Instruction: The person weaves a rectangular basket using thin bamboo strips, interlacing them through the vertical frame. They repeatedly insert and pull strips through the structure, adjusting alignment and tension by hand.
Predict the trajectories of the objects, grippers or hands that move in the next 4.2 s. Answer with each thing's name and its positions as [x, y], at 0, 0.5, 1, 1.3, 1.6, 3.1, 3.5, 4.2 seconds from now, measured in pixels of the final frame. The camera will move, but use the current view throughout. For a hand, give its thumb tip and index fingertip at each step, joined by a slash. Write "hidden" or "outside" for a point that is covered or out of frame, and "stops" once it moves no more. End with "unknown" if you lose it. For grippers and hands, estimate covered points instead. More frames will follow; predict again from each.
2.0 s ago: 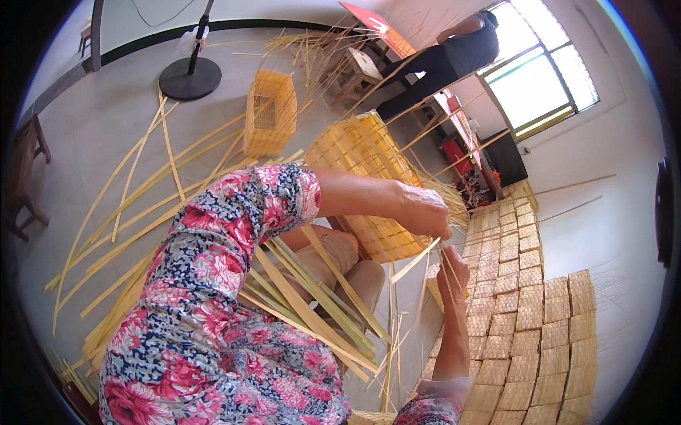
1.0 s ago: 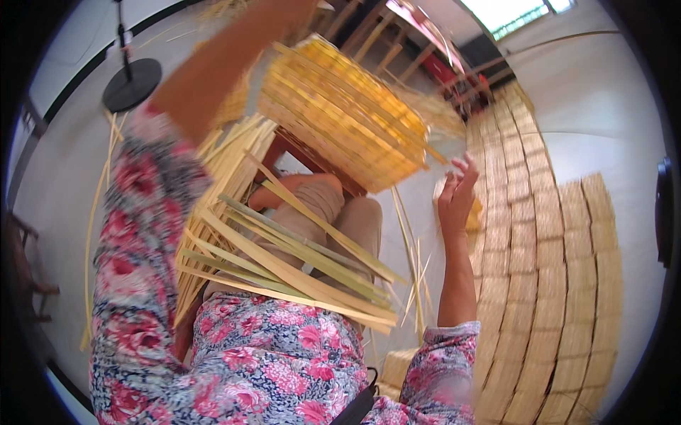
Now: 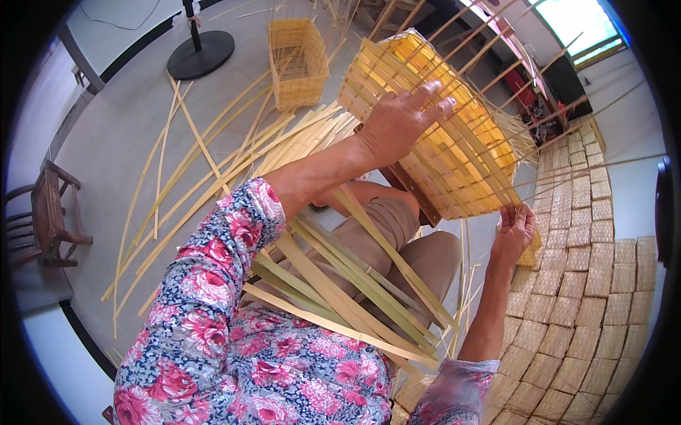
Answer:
large unfinished bamboo basket: [434, 138] [434, 129] [436, 135] [435, 135] [430, 137] [444, 168] [445, 178] [445, 178]
yellow bamboo strip: [452, 130] [455, 128] [454, 133] [469, 142] [456, 140] [466, 145] stops
olive-green bamboo strip: hidden hidden hidden hidden hidden [385, 257] [377, 242] [382, 237]
left hand: [421, 119]/[452, 103] [424, 114]/[445, 107] [364, 50]/[368, 27] [355, 36]/[361, 33] [343, 37]/[351, 36] [347, 65]/[347, 63] [325, 205]/[324, 196] [332, 207]/[326, 202]
right hand: [525, 206]/[520, 203] [519, 208]/[514, 207] [524, 204]/[521, 200] [520, 207]/[515, 205] [521, 210]/[517, 209] [508, 229]/[503, 229] [449, 297]/[442, 300] [454, 293]/[448, 299]

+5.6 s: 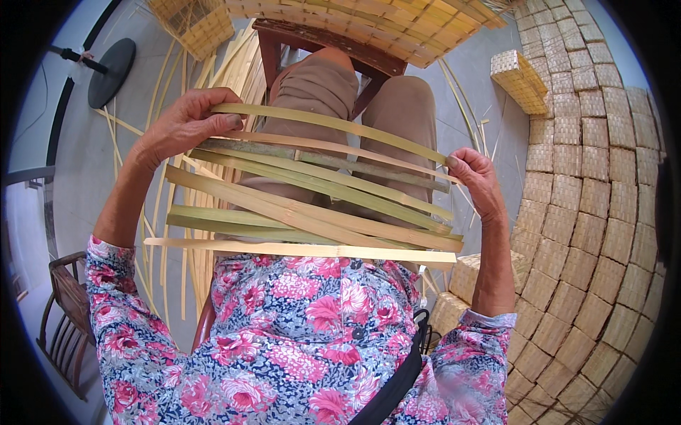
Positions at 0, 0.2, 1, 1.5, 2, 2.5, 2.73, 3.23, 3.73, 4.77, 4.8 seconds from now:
large unfinished bamboo basket: [367, 17] [367, 17] [367, 17] [367, 17] outside outside outside outside outside outside outside
olive-green bamboo strip: [335, 122] [335, 122] [357, 64] hidden [559, 12] [569, 27] [568, 28] [565, 21] [565, 22] hidden hidden
left hand: [240, 119]/[243, 118] [240, 120]/[242, 119] [209, 18]/[216, 31] unknown
right hand: [450, 157]/[448, 165] [449, 157]/[447, 165] [471, 143]/[465, 146] [548, 111]/[541, 102] [490, 19]/[489, 22] [479, 22]/[476, 23] [477, 21]/[475, 24] [472, 21]/[469, 22] [469, 17]/[466, 18] [525, 18]/outside [530, 16]/outside

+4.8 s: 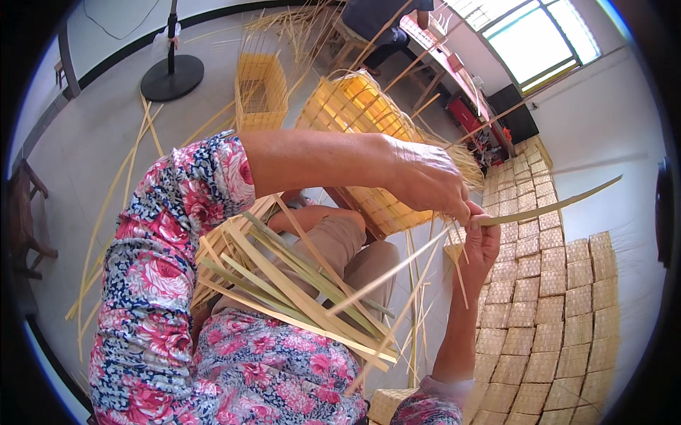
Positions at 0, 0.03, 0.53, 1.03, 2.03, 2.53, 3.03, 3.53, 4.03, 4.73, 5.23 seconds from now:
large unfinished bamboo basket: [364, 138] [361, 136] [362, 137] [365, 132] [379, 150] [386, 165] [387, 168] [386, 170] [386, 170] [384, 174] [384, 179]
olive-green bamboo strip: [553, 207] [554, 206] [433, 82] [392, 110] [415, 126] [423, 145] [429, 151] [427, 156] [425, 158] stops
left hand: [442, 212]/[459, 222] [440, 212]/[457, 221] [435, 207]/[446, 208] [435, 207]/[447, 205] [349, 46]/[356, 33] [359, 66]/[368, 67] [357, 71]/[361, 73] [354, 76]/[357, 77] [347, 79]/[351, 80] stops
right hand: [476, 220]/[474, 209] [478, 220]/[476, 210] [471, 181]/[470, 184] [458, 203]/[454, 193] [460, 202]/[456, 202] [472, 223]/[466, 221] [472, 226]/[468, 222] [473, 225]/[468, 222] [474, 230]/[469, 227] [477, 228]/[472, 221] [476, 226]/[472, 220]

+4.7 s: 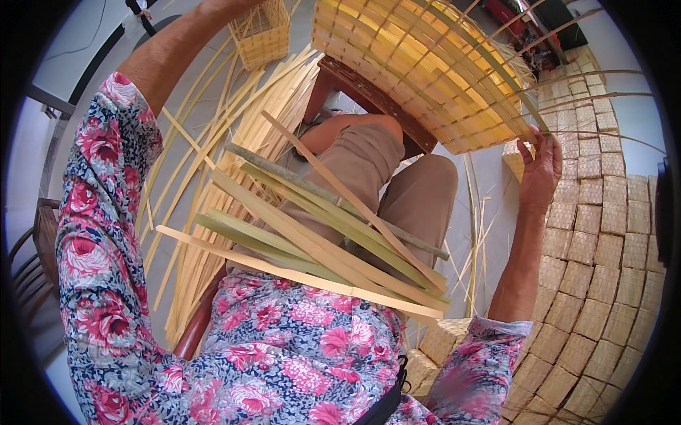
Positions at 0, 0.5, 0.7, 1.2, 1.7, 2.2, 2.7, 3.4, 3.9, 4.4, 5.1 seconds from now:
large unfinished bamboo basket: [415, 64] [418, 70] [419, 70] [418, 67] [419, 66] [426, 75] [427, 78] [430, 76] [437, 78] stops
left hand: outside outside outside outside outside [435, 8]/[436, 3] [432, 8]/[429, 8] [440, 9]/[435, 6] [434, 14]/[427, 9] [429, 13]/[430, 5] [398, 14]/outside
right hand: [549, 139]/[541, 128] [546, 136]/[541, 127] [544, 136]/[540, 128] [542, 135]/[538, 128] [541, 133]/[536, 123] [540, 136]/[535, 126] stops

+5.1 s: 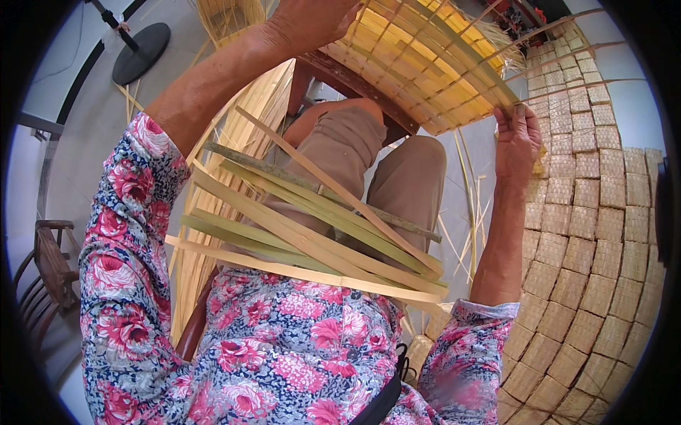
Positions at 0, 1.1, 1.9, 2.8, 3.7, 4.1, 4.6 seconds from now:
large unfinished bamboo basket: [410, 55] [413, 57] [413, 58] [414, 71] [428, 37] [414, 114] [414, 114]
olive-green bamboo strip: [436, 25] [440, 27] [439, 28] [463, 46] [452, 23] outside outside
narrow tan bamboo strip: [338, 189] [338, 189] [338, 189] [338, 189] [338, 189] [353, 197] [351, 188]
left hand: outside [354, 13]/outside [353, 10]/outside [451, 35]/[457, 30] [432, 28]/[451, 10] [282, 125]/[280, 117] [263, 141]/[261, 136]
right hand: [520, 108]/[515, 102] [519, 108]/[514, 101] [521, 108]/[515, 102] [517, 104]/[512, 98] [516, 120]/[509, 110] [454, 211]/[445, 212] [434, 235]/[433, 234]

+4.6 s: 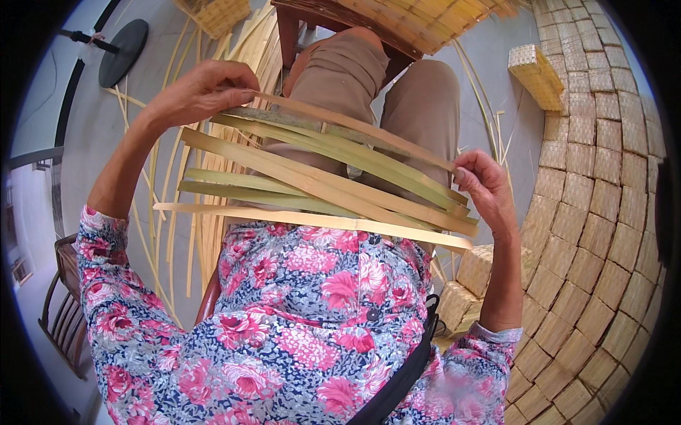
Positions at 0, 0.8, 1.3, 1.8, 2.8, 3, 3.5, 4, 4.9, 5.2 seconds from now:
large unfinished bamboo basket: [410, 15] [410, 15] [410, 15] [410, 15] [410, 15] outside outside outside outside outside
narrow tan bamboo strip: [356, 124] [315, 106] stops
yellow-green bamboo strip: [346, 147] [350, 154] [344, 144] [349, 125] outside hidden hidden hidden hidden hidden
left hand: [251, 91]/[251, 87] [238, 129]/[249, 110] [234, 114]/[239, 104] [212, 91]/[214, 86] unknown
right hand: [457, 170]/[456, 169] [442, 211]/[451, 197] [441, 200]/[446, 186] [459, 191]/[453, 181] [518, 129]/[512, 123] [575, 110]/[568, 105] [544, 30]/[539, 24] [540, 19]/[534, 14] [527, 5]/[522, 4] [526, 4]/[521, 3]

